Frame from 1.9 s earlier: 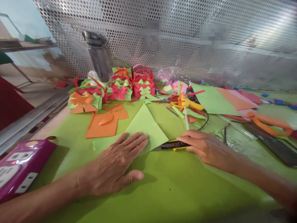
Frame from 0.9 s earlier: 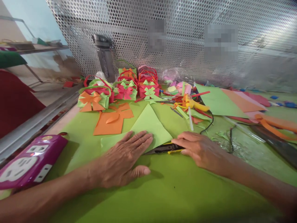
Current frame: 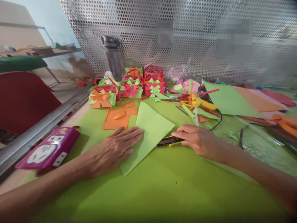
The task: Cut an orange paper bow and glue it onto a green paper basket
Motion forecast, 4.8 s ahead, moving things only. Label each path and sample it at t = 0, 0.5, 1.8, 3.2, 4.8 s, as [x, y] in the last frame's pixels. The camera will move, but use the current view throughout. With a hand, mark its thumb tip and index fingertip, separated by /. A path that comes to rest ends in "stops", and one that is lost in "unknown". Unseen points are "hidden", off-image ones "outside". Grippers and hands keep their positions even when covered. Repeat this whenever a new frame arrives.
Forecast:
large light green paper sheet: [146, 133] [147, 132] [146, 132] [151, 132] [151, 124]
yellow and black utility knife: [174, 141] [171, 144] [163, 152] [190, 125] [203, 128]
narrow light green paper strip: hidden hidden hidden [162, 140] [171, 85]
left hand: [132, 150]/[145, 136] [132, 150]/[145, 136] [134, 149]/[144, 137] [130, 148]/[145, 139] [145, 155]/[153, 144]
right hand: [183, 140]/[173, 140] [183, 143]/[171, 142] [179, 150]/[166, 149] [196, 133]/[193, 122] [173, 85]/[175, 83]

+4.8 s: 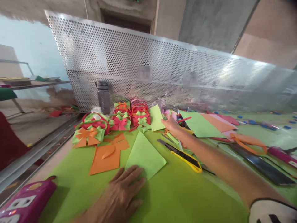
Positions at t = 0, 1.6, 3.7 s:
large light green paper sheet: [143, 158] [132, 157] [139, 188]
left hand: [138, 199]/[147, 182] [111, 154]/[109, 163] unknown
right hand: [158, 118]/[159, 115] [163, 165]/[156, 164] [169, 174]/[167, 153]

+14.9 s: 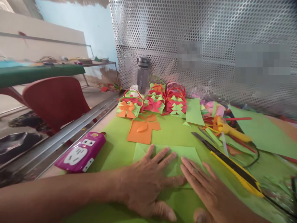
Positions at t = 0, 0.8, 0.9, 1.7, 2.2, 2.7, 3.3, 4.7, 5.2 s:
large light green paper sheet: [169, 166] [165, 166] [160, 166] [164, 160] [165, 161] [164, 161] [166, 161] [173, 158] [177, 158]
orange paper sheet: [141, 132] [137, 131] [132, 130] [126, 130] stops
left hand: outside/[191, 176] [162, 194]/[157, 152] [148, 194]/[147, 151] outside/[180, 185] outside/[179, 190] outside/[177, 189] outside/[176, 190] [162, 156]/[152, 163] [178, 184]/[169, 184]
right hand: [188, 216]/[182, 166] [178, 178]/[172, 154] [177, 178]/[172, 154] [178, 175]/[173, 152] [186, 171]/[186, 177] [178, 186]/[188, 186] [201, 186]/[215, 192] [186, 183]/[172, 174] [186, 183]/[172, 176]

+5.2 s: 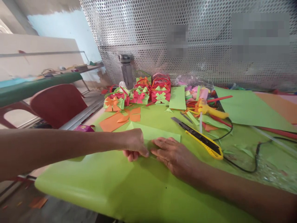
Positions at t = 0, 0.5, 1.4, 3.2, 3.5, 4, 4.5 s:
large light green paper sheet: [151, 139] [149, 140] [146, 141] [146, 141] [146, 137] [146, 140] [156, 130]
left hand: [149, 157]/[139, 157] [137, 153]/[126, 152] unknown
right hand: [158, 157]/[149, 154] [157, 158]/[149, 152] [157, 158]/[149, 151] [156, 158]/[148, 151] [156, 157]/[148, 151] [169, 167]/[163, 156] [175, 131]/[168, 130]

